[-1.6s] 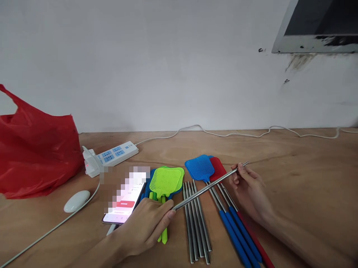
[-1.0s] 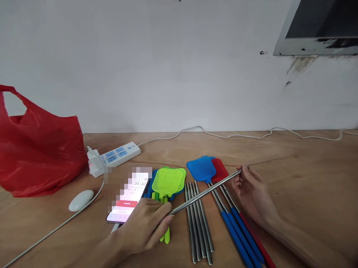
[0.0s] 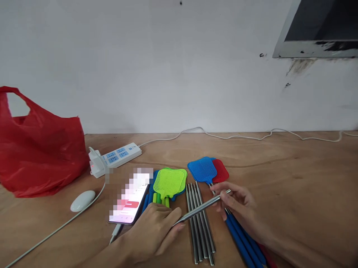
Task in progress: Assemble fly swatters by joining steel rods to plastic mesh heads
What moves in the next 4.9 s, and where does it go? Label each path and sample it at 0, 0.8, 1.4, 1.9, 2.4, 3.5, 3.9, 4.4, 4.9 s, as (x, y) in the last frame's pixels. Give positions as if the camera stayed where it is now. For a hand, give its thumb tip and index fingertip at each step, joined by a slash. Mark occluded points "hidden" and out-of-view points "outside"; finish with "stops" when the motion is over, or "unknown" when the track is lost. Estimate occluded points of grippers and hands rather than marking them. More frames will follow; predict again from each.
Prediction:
steel telescopic rod: (202, 207) (200, 202) (237, 212) (220, 215) (210, 218) stops
red mesh swatter head: (220, 170) (220, 170) (220, 170) (220, 170) (220, 170) (226, 150) (226, 152) (242, 167) (235, 172)
red handle grip: (268, 258) (268, 258) (268, 258) (268, 258) (268, 258) (256, 228) (245, 236) (188, 214) (177, 207)
steel telescopic rod: hidden hidden hidden hidden hidden (237, 184) (233, 190) (210, 190) (200, 192)
left hand: (181, 222)/(174, 233) (181, 219)/(173, 229) (183, 217)/(174, 228) (184, 217)/(174, 228) (183, 217)/(172, 229) (183, 217)/(172, 230) (182, 217)/(173, 228) (180, 208)/(173, 227) (179, 210)/(181, 208)
right hand: (220, 191)/(212, 190) (222, 192)/(212, 193) (219, 177)/(216, 182) (212, 188)/(212, 183) (218, 195)/(213, 188) (229, 173)/(232, 169) (228, 171)/(228, 172) (221, 179)/(217, 179) (233, 173)/(227, 170)

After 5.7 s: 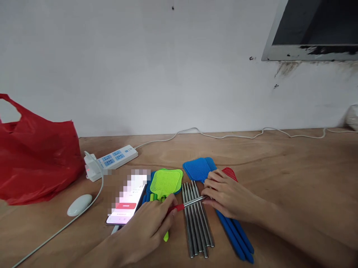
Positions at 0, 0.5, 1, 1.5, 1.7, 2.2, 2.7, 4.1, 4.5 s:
red mesh swatter head: (228, 176) (243, 168) (245, 170) (232, 182) (232, 181) (235, 175) (244, 158) (198, 162) (190, 184)
red handle grip: (176, 209) (160, 220) (162, 218) (178, 216) (181, 213) (189, 210) hidden (169, 231) (168, 226)
steel telescopic rod: (194, 201) (195, 201) (197, 201) (198, 209) (199, 205) (201, 201) (219, 196) (243, 206) (246, 217)
left hand: (176, 210)/(175, 216) (168, 219)/(165, 226) (167, 221)/(164, 230) (180, 220)/(174, 231) (184, 216)/(179, 224) (189, 211)/(182, 230) unknown
right hand: (203, 199)/(205, 198) (224, 179)/(219, 183) (225, 189)/(221, 193) (214, 203)/(214, 206) (210, 202)/(210, 204) (208, 195)/(207, 198) (232, 175)/(222, 176) (217, 181)/(214, 183) (213, 196)/(220, 210)

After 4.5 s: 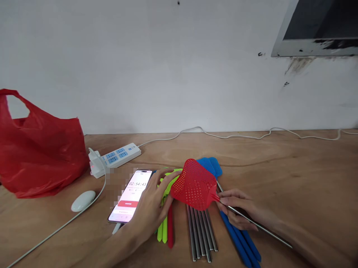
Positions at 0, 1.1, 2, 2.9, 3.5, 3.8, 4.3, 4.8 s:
red mesh swatter head: (194, 185) (185, 199) (188, 184) (170, 181) stops
steel telescopic rod: (255, 223) (251, 215) (253, 221) (237, 212) (223, 214) (220, 211) (216, 217) (216, 217)
left hand: (168, 191)/(181, 174) (177, 181)/(175, 194) (180, 185)/(177, 175) (156, 181)/(159, 176) (170, 192)/(174, 193) (172, 193)/(176, 195) (173, 193)/(176, 196) (175, 197)/(178, 199)
right hand: (219, 198)/(225, 213) (219, 189)/(217, 199) (221, 191)/(211, 197) (226, 175)/(225, 190) (212, 194)/(211, 196) (213, 202)/(202, 188) (219, 190)/(216, 190) (222, 193)/(231, 199)

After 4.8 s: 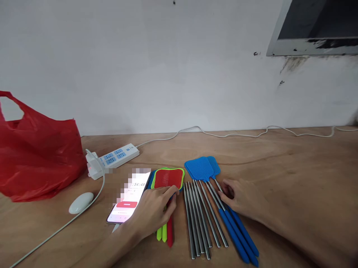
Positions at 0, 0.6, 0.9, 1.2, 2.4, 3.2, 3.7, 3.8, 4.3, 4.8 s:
blue mesh swatter head: (214, 166) (215, 162) (215, 148) (212, 149) (230, 169) (242, 182) (242, 168) (243, 168) stops
blue handle grip: (245, 234) (267, 221) (257, 204) (259, 210) (176, 201) (183, 212) (180, 209) (175, 213) (159, 221) (163, 213)
steel telescopic rod: (219, 187) (229, 181) (233, 171) (231, 175) (198, 187) (203, 203) (203, 195) (202, 196) (196, 200) (198, 195)
left hand: (173, 197)/(177, 198) (174, 198)/(179, 200) (175, 199)/(179, 201) (175, 199)/(180, 201) (182, 203)/(184, 201) (189, 212)/(190, 211) (185, 209)/(184, 214) (181, 209)/(180, 214) (167, 219)/(167, 219) (167, 216)/(165, 215)
right hand: (221, 191)/(229, 196) (229, 184)/(229, 180) (231, 169)/(228, 165) (226, 169)/(225, 173) (242, 164)/(236, 156) (215, 196)/(210, 198) (223, 184)/(216, 188) (225, 181)/(218, 184) (226, 183)/(219, 186) (226, 181)/(221, 181)

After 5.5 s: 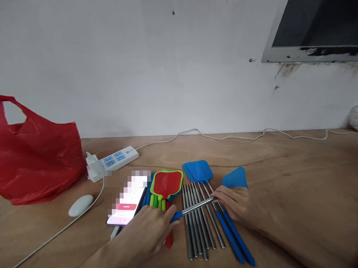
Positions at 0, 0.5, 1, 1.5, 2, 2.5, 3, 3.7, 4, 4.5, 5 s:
blue mesh swatter head: (235, 180) (237, 180) (256, 172) (232, 158) (205, 157) (200, 168) (196, 178) (188, 191) (191, 205) (175, 177) (168, 181)
blue handle grip: (175, 217) (193, 208) (177, 207) (177, 224) stops
steel telescopic rod: (197, 205) (205, 202) (208, 181) (224, 223) (240, 212) (239, 210) (240, 213) (239, 205) (238, 212) (237, 206) (232, 210)
left hand: (175, 221)/(171, 222) (188, 213)/(182, 217) (166, 212)/(170, 218) (176, 203)/(163, 222) (173, 211)/(165, 226) (173, 211)/(164, 223) (173, 199)/(178, 181) (170, 188)/(173, 189) (176, 193)/(179, 193) (168, 185)/(168, 180) (159, 183)/(159, 181)
right hand: (218, 197)/(211, 196) (212, 199)/(206, 194) (224, 181)/(216, 181) (227, 193)/(218, 192) (228, 188)/(220, 189) (216, 185)/(216, 195) (214, 195)/(223, 209) (218, 184)/(215, 187) (218, 198)/(205, 199) (219, 179)/(215, 189) (220, 175)/(223, 192)

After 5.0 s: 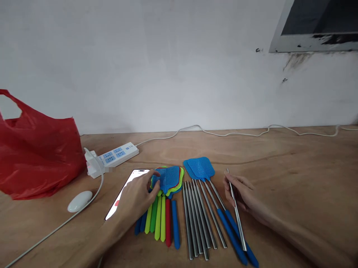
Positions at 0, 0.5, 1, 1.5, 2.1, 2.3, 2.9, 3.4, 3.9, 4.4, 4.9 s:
steel telescopic rod: (236, 210) (218, 205) (216, 216) (220, 216) stops
blue mesh swatter head: (201, 167) (201, 167) (201, 167) (201, 167) (206, 150) (207, 150) (190, 174) (186, 198) (183, 191) stops
steel rod with blue handle: (233, 222) (233, 222) (233, 222) (235, 225) (245, 207) (249, 209) (248, 219) (255, 227) (232, 206) (245, 207) (239, 199)
left hand: (158, 180)/(158, 177) (168, 189)/(169, 191) (174, 198)/(174, 201) (174, 200)/(173, 204) (174, 198)/(174, 203) (174, 198)/(174, 203) (163, 185)/(168, 167) (168, 192)/(181, 179) (172, 187)/(164, 203) (170, 181)/(164, 197) (168, 182)/(160, 199)
right hand: (222, 172)/(225, 189) (213, 189)/(212, 168) (209, 199)/(201, 194) (220, 197)/(215, 188) (225, 178)/(219, 178) (224, 177)/(223, 178) (214, 193)/(212, 207) (214, 208)/(226, 224) (211, 202)/(223, 214) (211, 199)/(211, 205) (220, 192)/(215, 192)

